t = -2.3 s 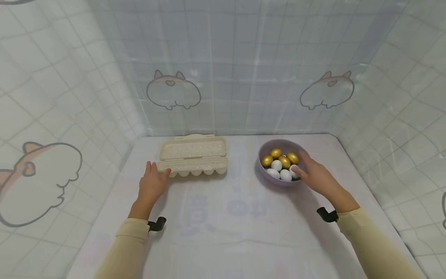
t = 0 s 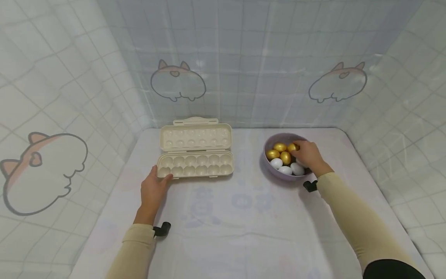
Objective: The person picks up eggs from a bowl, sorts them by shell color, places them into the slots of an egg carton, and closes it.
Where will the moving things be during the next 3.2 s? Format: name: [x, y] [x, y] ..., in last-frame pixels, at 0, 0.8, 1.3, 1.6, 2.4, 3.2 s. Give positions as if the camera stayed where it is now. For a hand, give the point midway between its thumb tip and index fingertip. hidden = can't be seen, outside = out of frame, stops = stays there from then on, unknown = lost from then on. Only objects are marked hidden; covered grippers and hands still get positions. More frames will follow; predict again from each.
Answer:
golden egg: [293, 148] [276, 135] [256, 132] [243, 135] [217, 138] [195, 143]
right hand: [289, 147] [271, 134] [251, 132] [238, 134] [211, 139] [189, 144]

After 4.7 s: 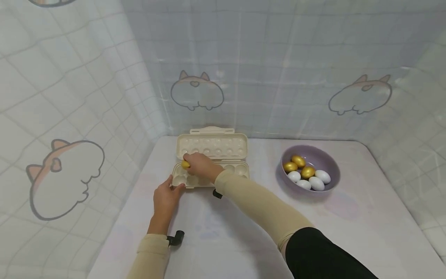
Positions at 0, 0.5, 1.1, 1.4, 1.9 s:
right hand: [180, 167] [177, 169] [177, 170] [178, 164] [198, 150]

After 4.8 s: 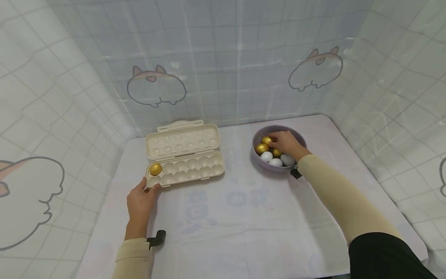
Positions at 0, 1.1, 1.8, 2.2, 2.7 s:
golden egg: [267, 140] [264, 140] [267, 139] [267, 129] [248, 126]
right hand: [264, 140] [262, 141] [264, 139] [263, 131] [244, 127]

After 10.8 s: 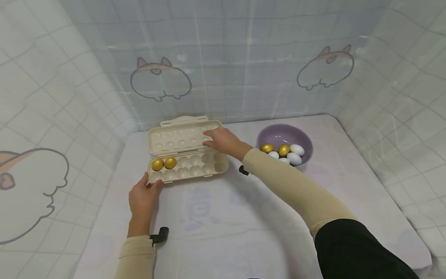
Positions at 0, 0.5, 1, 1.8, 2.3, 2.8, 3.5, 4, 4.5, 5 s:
right hand: [196, 139] [208, 136] [220, 134] [251, 129] [275, 139] [279, 147] [274, 148] [273, 148] [274, 149] [275, 145]

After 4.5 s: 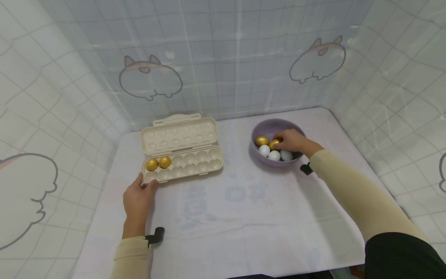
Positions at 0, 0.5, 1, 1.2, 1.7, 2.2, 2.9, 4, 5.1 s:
golden egg: [275, 143] [276, 140] [275, 132] [272, 129] [259, 127] [246, 126] [231, 127] [211, 131] [192, 140]
right hand: [268, 145] [269, 140] [269, 132] [266, 130] [252, 128] [241, 126] [226, 127] [206, 133] [187, 143]

